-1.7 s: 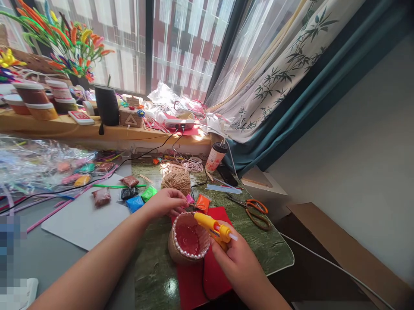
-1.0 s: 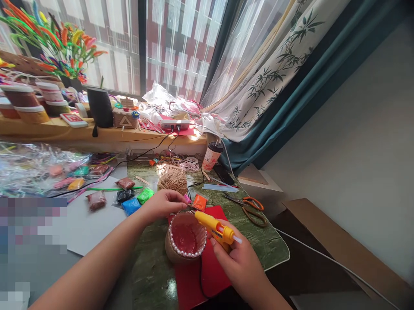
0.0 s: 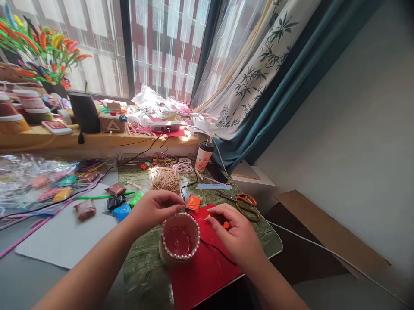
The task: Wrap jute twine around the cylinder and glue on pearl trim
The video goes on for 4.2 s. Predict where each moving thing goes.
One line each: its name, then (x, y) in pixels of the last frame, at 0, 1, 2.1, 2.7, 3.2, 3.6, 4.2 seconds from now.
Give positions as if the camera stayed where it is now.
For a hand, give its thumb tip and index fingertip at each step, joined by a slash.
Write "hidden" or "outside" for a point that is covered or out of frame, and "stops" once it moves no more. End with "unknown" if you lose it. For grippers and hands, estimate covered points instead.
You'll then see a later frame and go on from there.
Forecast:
left hand: (184, 207)/(185, 207) (188, 211)/(197, 209) (183, 205)/(183, 202) (171, 228)/(168, 229) stops
right hand: (210, 215)/(207, 215) (193, 209)/(191, 209) (189, 207)/(189, 210) (184, 214)/(180, 220) (184, 215)/(180, 220) (184, 216)/(179, 221) (184, 212)/(181, 214)

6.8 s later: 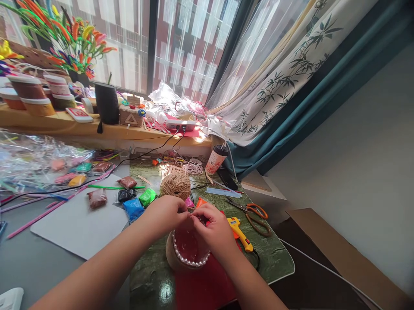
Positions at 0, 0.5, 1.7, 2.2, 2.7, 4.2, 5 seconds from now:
twine-wrapped cylinder with pearl trim: (188, 246) (189, 246) (188, 244) (142, 200) hidden (177, 250) (198, 268)
left hand: (187, 215)/(183, 221) (187, 214)/(183, 221) (181, 221)/(179, 223) (142, 179)/(137, 179) unknown
right hand: (194, 218)/(190, 220) (197, 216)/(192, 217) (206, 242)/(204, 230) (206, 243)/(200, 234) (183, 286)/(175, 255) (196, 271)/(201, 241) (215, 261)/(199, 257)

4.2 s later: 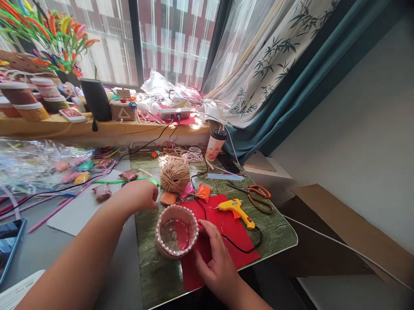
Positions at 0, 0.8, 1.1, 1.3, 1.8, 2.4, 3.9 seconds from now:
left hand: (152, 205)/(153, 207) (191, 232)/(193, 239) (195, 221)/(203, 228) (196, 213)/(205, 217) (199, 212)/(195, 217) (199, 211)/(195, 215) (190, 209)/(192, 212)
right hand: (198, 249)/(200, 222) (204, 236)/(193, 234) (206, 226)/(200, 222) (205, 215)/(196, 212) (204, 213)/(198, 217) (203, 210)/(196, 215) (231, 202)/(226, 202)

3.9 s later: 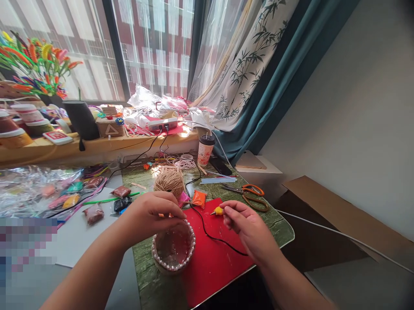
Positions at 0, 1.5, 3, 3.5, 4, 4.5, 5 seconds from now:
yellow hot glue gun: (221, 210) (198, 221) (192, 229) (192, 228) (192, 229) (191, 230) (196, 229)
left hand: (183, 220)/(185, 223) (167, 219)/(171, 220) stops
right hand: (223, 207)/(220, 207) (193, 232)/(187, 220) (196, 235)/(194, 238) (196, 235)/(193, 236) (197, 234)/(195, 240) (198, 234)/(201, 244) (202, 233)/(205, 242)

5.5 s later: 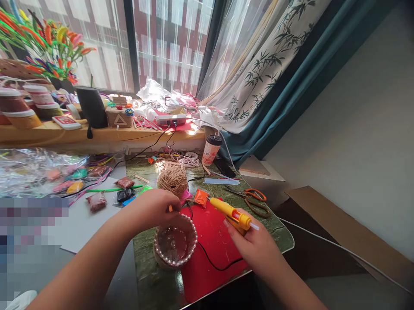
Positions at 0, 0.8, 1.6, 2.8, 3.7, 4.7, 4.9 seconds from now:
left hand: (176, 213)/(177, 216) (177, 214)/(177, 217) (175, 210)/(176, 214) (168, 198)/(167, 204) (143, 199)/(143, 201) (144, 203)/(143, 196) (143, 203)/(141, 201)
right hand: (225, 220)/(223, 219) (224, 222)/(224, 223) (223, 220)/(223, 218) (232, 214)/(229, 214) stops

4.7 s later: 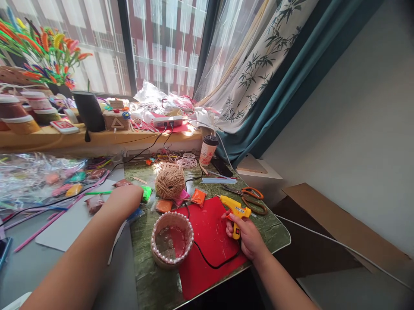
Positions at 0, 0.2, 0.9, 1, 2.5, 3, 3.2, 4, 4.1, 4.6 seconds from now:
left hand: (143, 204)/(141, 197) (142, 205)/(139, 202) (145, 208)/(143, 201) (145, 207)/(144, 202) (170, 216)/(171, 216) (171, 215)/(169, 216) (171, 215)/(170, 215) (169, 216)/(165, 217) (169, 216)/(164, 217) (175, 217)/(167, 219)

